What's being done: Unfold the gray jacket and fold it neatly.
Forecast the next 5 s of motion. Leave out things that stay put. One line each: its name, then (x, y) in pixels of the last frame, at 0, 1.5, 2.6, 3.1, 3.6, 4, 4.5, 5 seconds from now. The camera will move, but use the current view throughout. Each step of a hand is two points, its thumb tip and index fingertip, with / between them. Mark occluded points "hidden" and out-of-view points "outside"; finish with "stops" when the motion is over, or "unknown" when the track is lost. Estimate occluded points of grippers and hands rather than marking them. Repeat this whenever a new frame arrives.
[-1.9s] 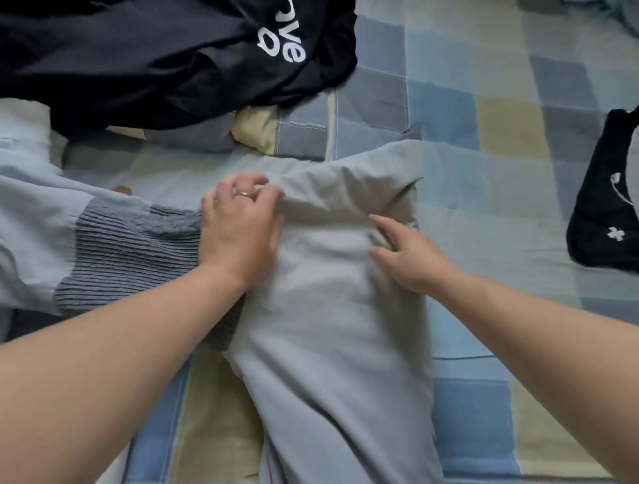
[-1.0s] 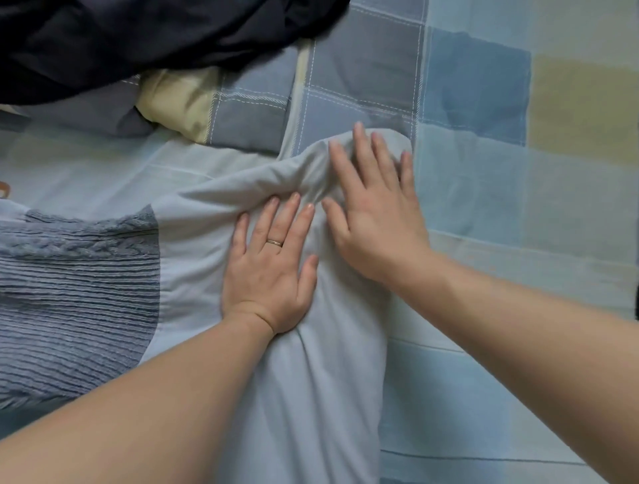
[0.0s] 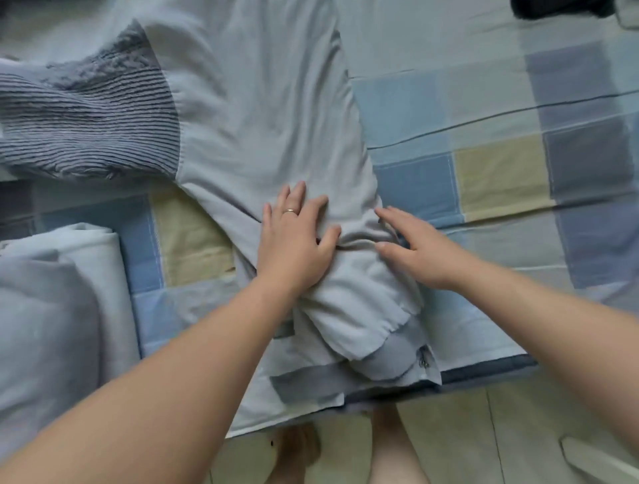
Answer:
gray jacket with ribbed sleeve panels: (275, 140) (277, 157) (278, 139) (281, 174) (277, 180) (265, 181) (265, 181) (210, 109)
left hand: (336, 227)/(321, 196) (346, 368)/(335, 345) (248, 326)/(244, 331) (241, 382)/(233, 385) (301, 356)/(282, 309) (249, 404)/(235, 356) outside outside
right hand: (375, 245)/(375, 207) (414, 356)/(419, 357) (346, 306)/(389, 299) (383, 374)/(398, 347) (342, 373)/(331, 321) (332, 379)/(322, 307) (6, 216)/outside outside

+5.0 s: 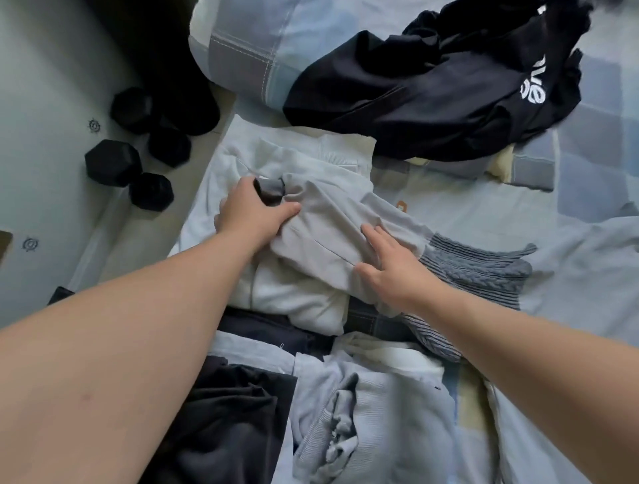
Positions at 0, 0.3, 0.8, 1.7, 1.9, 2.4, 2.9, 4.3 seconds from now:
gray jacket with ribbed sleeve panels: (559, 309) (561, 296) (581, 399) (594, 365) (585, 402) (518, 382) (504, 383) (545, 378)
left hand: (305, 202)/(265, 189) (306, 214)/(280, 204) (444, 205)/(419, 190) outside outside (614, 337)/(598, 300) (569, 326)/(569, 293) outside
right hand: (355, 261)/(362, 222) (353, 247)/(356, 222) (491, 212)/(462, 201) outside outside (622, 339)/(622, 306) (586, 336)/(594, 303) outside

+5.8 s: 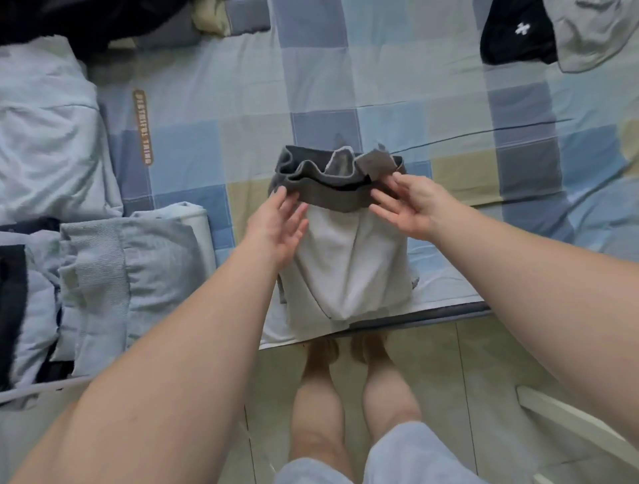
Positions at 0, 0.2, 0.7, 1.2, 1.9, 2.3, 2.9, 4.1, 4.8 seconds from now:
gray jacket with ribbed sleeve panels: (344, 245) (338, 233) (336, 232) (343, 237) (348, 165) (344, 224) (330, 224) (331, 232) (54, 299)
left hand: (289, 187)/(298, 189) (315, 225)/(305, 201) (320, 221)/(301, 194) (312, 218)/(288, 231) (300, 176)/(293, 182) (320, 229)/(296, 200) (315, 225)/(304, 202) (300, 224)/(283, 235) (54, 319)/(66, 329)
right hand: (387, 178)/(379, 176) (357, 211)/(365, 184) (339, 218)/(348, 186) (357, 220)/(368, 217) (382, 160)/(386, 169) (379, 209)/(385, 224) (338, 228)/(337, 200) (361, 215)/(367, 214) (104, 202)/(161, 173)

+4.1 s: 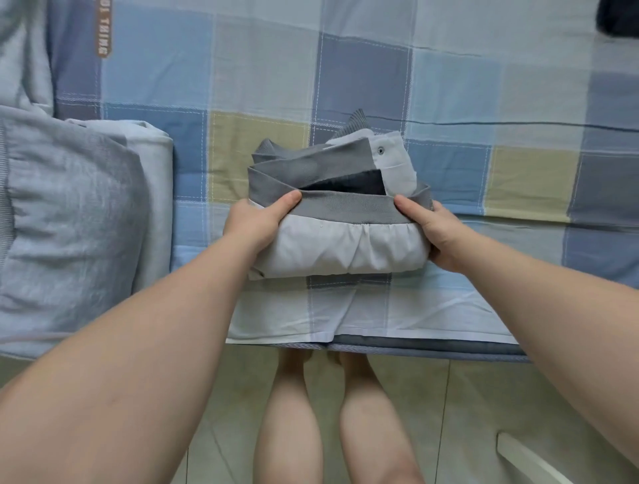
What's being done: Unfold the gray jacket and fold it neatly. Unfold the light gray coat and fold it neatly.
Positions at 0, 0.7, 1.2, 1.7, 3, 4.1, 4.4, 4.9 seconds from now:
gray jacket with ribbed sleeve panels: (339, 210) outside outside outside outside stops
left hand: (299, 190)/(273, 201) outside outside outside outside outside outside outside
right hand: (387, 197)/(392, 199) outside/(36, 4) outside outside outside outside outside outside

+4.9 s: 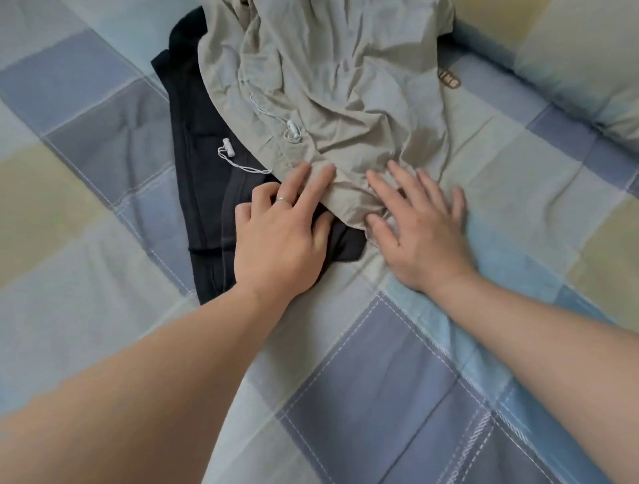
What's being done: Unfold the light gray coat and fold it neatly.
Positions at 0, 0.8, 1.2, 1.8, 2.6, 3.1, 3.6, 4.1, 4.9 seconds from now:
light gray-beige thin coat: (334, 90) (324, 13) hidden hidden hidden hidden hidden hidden hidden

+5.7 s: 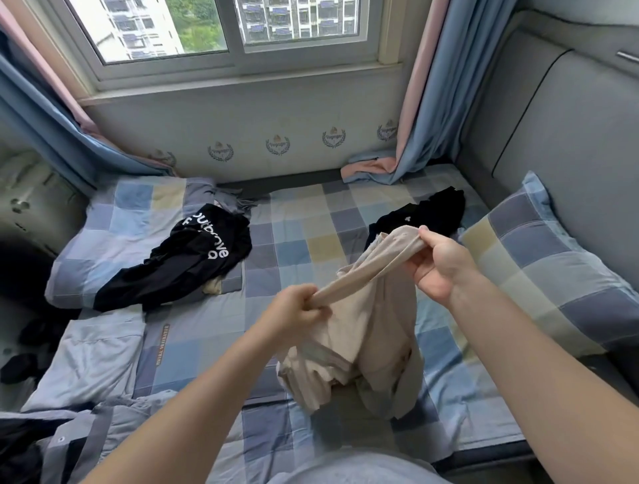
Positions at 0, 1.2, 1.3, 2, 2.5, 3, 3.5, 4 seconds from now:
light gray-beige thin coat: (359, 324) (378, 330) (387, 336) (323, 328) (306, 329) (343, 324) (382, 354) (359, 354)
left hand: (329, 310)/(322, 314) (358, 310)/(352, 278) (369, 306)/(358, 298) (295, 218)/(311, 233) (313, 217)/(325, 235) (250, 244)/(239, 240) (309, 257)/(301, 267) (349, 316)/(349, 280)
right hand: (416, 228)/(396, 234) (389, 239)/(369, 246) (386, 233)/(369, 242) (392, 276)/(397, 270) (342, 303)/(339, 301) (411, 290)/(421, 297) (407, 303)/(402, 301) (380, 281)/(374, 284)

